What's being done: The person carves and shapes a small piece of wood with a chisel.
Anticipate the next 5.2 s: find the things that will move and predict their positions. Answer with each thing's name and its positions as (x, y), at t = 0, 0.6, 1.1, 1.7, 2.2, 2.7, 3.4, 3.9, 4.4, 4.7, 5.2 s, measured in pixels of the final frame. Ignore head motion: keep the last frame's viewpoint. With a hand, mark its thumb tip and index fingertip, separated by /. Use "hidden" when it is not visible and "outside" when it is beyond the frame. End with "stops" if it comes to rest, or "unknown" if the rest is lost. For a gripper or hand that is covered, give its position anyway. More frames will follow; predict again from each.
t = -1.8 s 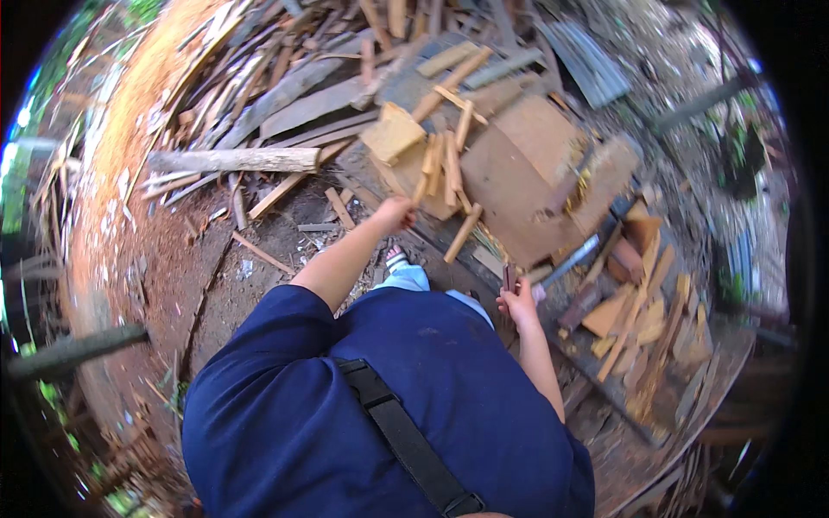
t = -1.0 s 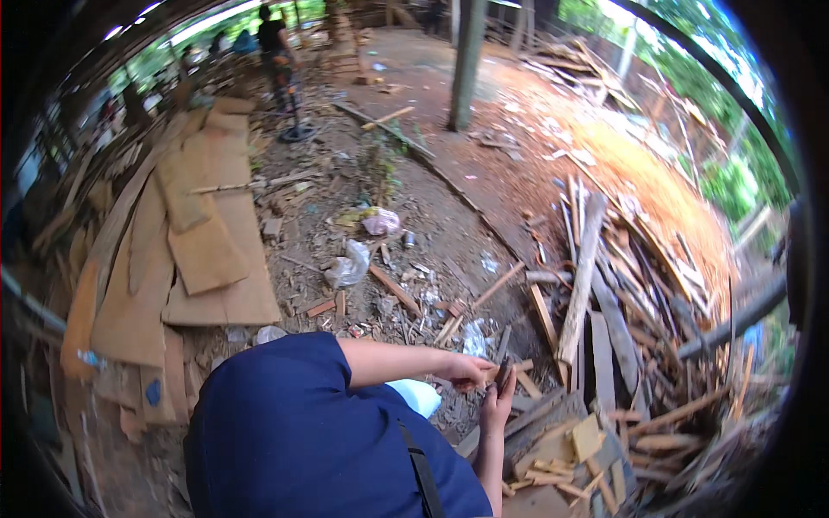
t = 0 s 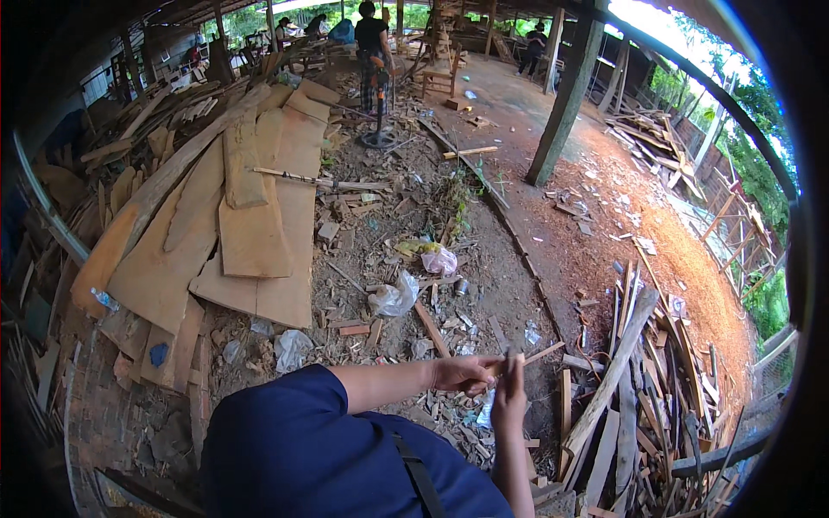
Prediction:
short light wooden stick: (499, 369) (498, 353) (506, 353) (503, 344) (504, 362) (514, 354) (515, 355) (511, 354) (509, 351) (504, 348) (515, 342)
folded dark brown sandpaper: (509, 361) (508, 347) (528, 341) (556, 352) (514, 363) (510, 359) (522, 352) (515, 351) (526, 343) (525, 333) (549, 341)
left hand: (493, 379)/(512, 364) (476, 368)/(503, 352) (480, 370)/(509, 351) (486, 363)/(501, 347) (495, 374)/(512, 368) (500, 379)/(517, 360) (509, 375)/(523, 363) (507, 374)/(523, 355) (503, 367)/(517, 358) (494, 367)/(511, 347) (500, 359)/(504, 341)
right hand: (506, 377)/(517, 356) (504, 362)/(514, 335) (516, 354)/(528, 330) (550, 366)/(564, 347) (505, 380)/(529, 351) (510, 374)/(521, 348) (522, 369)/(531, 342) (515, 374)/(523, 347) (517, 362)/(526, 335) (515, 357)/(520, 332) (544, 353)/(555, 334)

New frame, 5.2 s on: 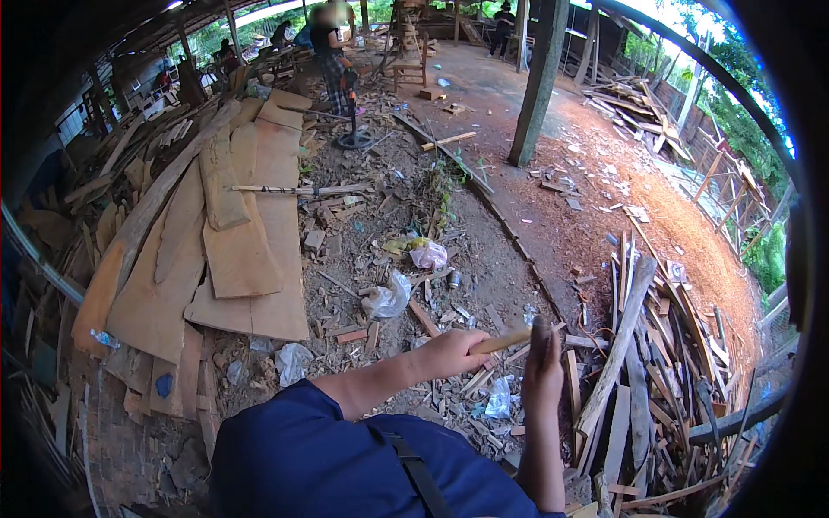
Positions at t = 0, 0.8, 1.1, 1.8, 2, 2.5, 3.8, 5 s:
short light wooden stick: (504, 341) (494, 348) (505, 346) (534, 386) (549, 388) (568, 380) (507, 322) (494, 300)
folded dark brown sandpaper: (540, 335) (507, 343) (562, 359) (546, 390) (554, 397) (583, 391) (532, 297) (547, 280)
left hand: (490, 360)/(493, 341) (486, 359)/(486, 346) (490, 359)/(492, 343) (528, 391)/(529, 382) (548, 395)/(549, 386) (568, 381)/(569, 366) (504, 307)/(520, 306) (489, 288)/(508, 284)
right hand: (536, 349)/(547, 328) (507, 362)/(505, 339) (553, 365)/(565, 347) (541, 404)/(554, 387) (543, 410)/(554, 392) (579, 403)/(580, 389) (522, 317)/(528, 297) (540, 292)/(549, 269)

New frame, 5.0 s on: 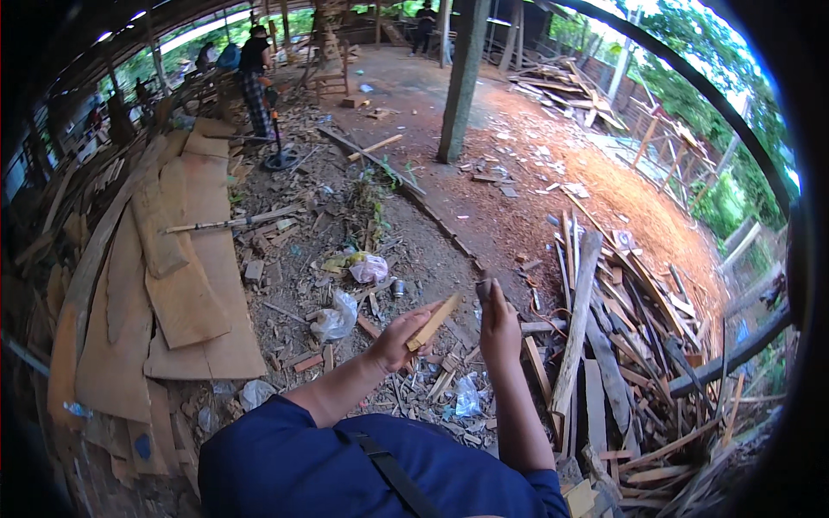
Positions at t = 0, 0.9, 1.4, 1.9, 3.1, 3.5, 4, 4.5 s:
short light wooden stick: (433, 322) (436, 315) (440, 321) (438, 318) (440, 316) (448, 323) (441, 356) (491, 367)
folded dark brown sandpaper: (484, 293) (446, 302) (450, 303) (452, 304) (428, 321) (433, 323) (460, 323) (473, 371)
left hand: (425, 313)/(445, 302) (431, 312)/(440, 321) (431, 318)/(450, 316) (436, 317)/(452, 310) (428, 319)/(445, 324) (429, 319)/(444, 322) (442, 338)/(451, 331) (465, 382)/(469, 384)
right hand: (480, 307)/(486, 282) (458, 328)/(452, 300) (451, 332)/(444, 303) (463, 331)/(460, 305) (456, 336)/(453, 315) (452, 340)/(450, 321) (461, 347)/(469, 332) (472, 383)/(483, 376)

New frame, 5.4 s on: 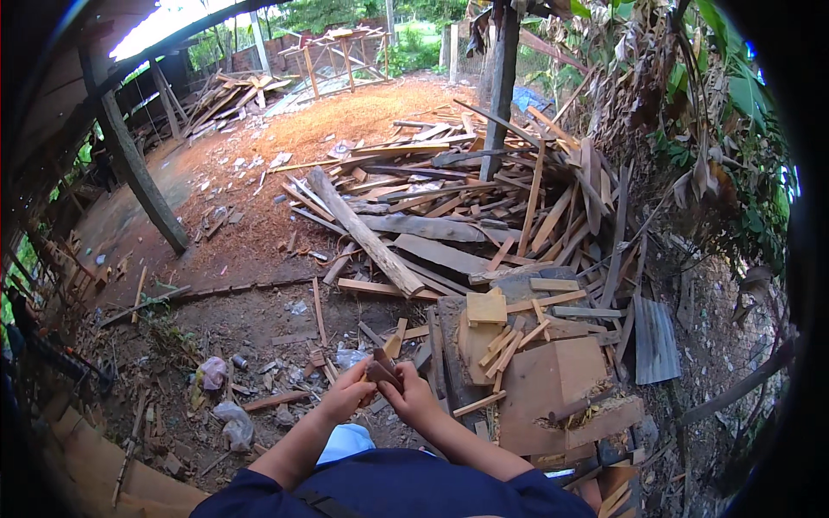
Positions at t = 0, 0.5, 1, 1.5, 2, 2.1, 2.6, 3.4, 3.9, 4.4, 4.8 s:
short light wooden stick: (387, 355) (384, 375) (388, 367) (385, 381) (360, 362) (354, 376) (333, 361) (308, 357) (281, 352) (282, 358) (295, 369)
folded dark brown sandpaper: (382, 370) (410, 352) (387, 377) (409, 355) (369, 366) (381, 350) (357, 355) (329, 334) (343, 317) (327, 361) (346, 342)
left hand: (373, 387)/(381, 356) (379, 391)/(382, 362) (378, 385)/(380, 359) (374, 386)/(391, 363) (355, 389)/(365, 354) (352, 395)/(361, 355) (330, 381)/(342, 350) (312, 381)/(311, 350) (282, 375)/(295, 352) (301, 370)/(295, 357) (290, 375)/(301, 368)
right hand: (385, 380)/(396, 371) (399, 369)/(410, 359) (392, 387)/(401, 374) (401, 370)/(410, 359) (378, 380)/(383, 366) (382, 360)/(387, 349) (360, 365)/(362, 354) (332, 349)/(335, 336) (343, 337)/(345, 320) (323, 377)/(324, 357) (337, 363)/(340, 342)

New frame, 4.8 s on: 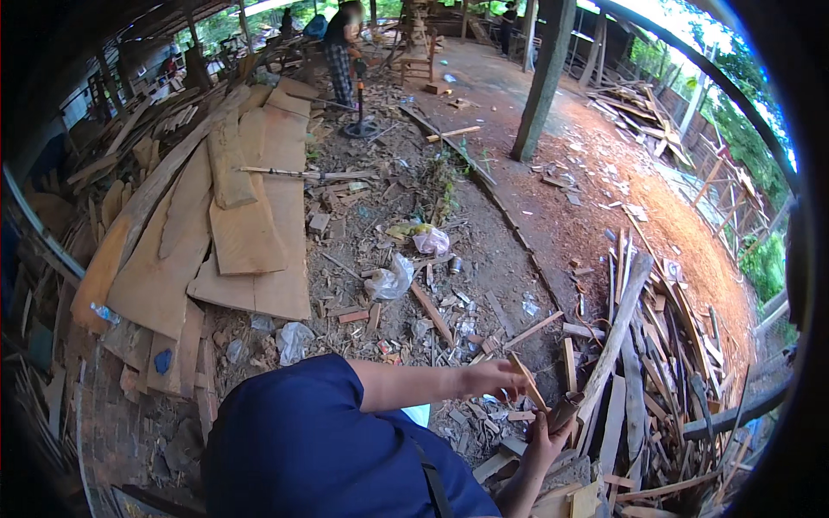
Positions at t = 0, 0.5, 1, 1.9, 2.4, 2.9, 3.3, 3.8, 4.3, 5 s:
short light wooden stick: (528, 382) (523, 414) (538, 400) (535, 404) (532, 400) (526, 358) (533, 321) (536, 275) (517, 246) (522, 239)
folded dark brown sandpaper: (561, 416) (563, 415) (543, 404) (562, 403) (570, 396) (550, 368) (554, 322) (558, 271) (538, 239) (510, 236)
left hand: (524, 382)/(529, 386) (518, 409)/(530, 413) (525, 405)/(542, 400) (527, 407)/(541, 403) (522, 407)/(538, 401) (521, 374)/(533, 354) (527, 335)/(542, 322) (527, 287)/(544, 276) (507, 259)/(523, 247) (506, 237)/(520, 242)
right hand: (539, 415)/(558, 408) (549, 417)/(566, 408) (545, 408)/(556, 396) (555, 405)/(565, 397) (563, 399)/(572, 388) (545, 376)/(565, 356) (555, 325)/(570, 310) (553, 279)/(569, 264) (535, 250)/(546, 230) (512, 255)/(521, 227)

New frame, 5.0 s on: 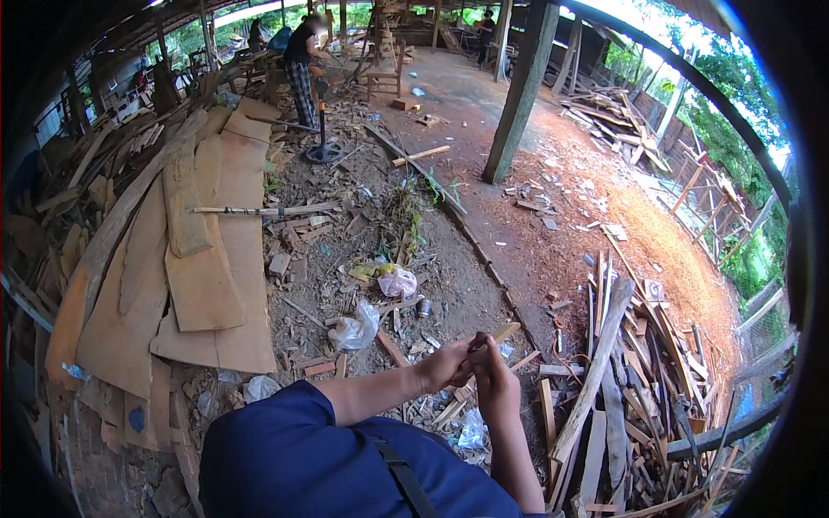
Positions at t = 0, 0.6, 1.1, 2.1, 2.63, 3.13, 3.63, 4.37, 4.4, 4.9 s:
folded dark brown sandpaper: (479, 346) (475, 344) (492, 329) (490, 346) (482, 348) (486, 345) (493, 347) (501, 346) (516, 342) (533, 352)
right hand: (480, 367)/(493, 337) (479, 363)/(487, 333) (488, 347)/(501, 320) (486, 361)/(502, 333) (478, 362)/(486, 334) (486, 356)/(493, 331) (487, 356)/(498, 331) (494, 360)/(503, 337) (508, 352)/(517, 331) (519, 361)/(530, 340)

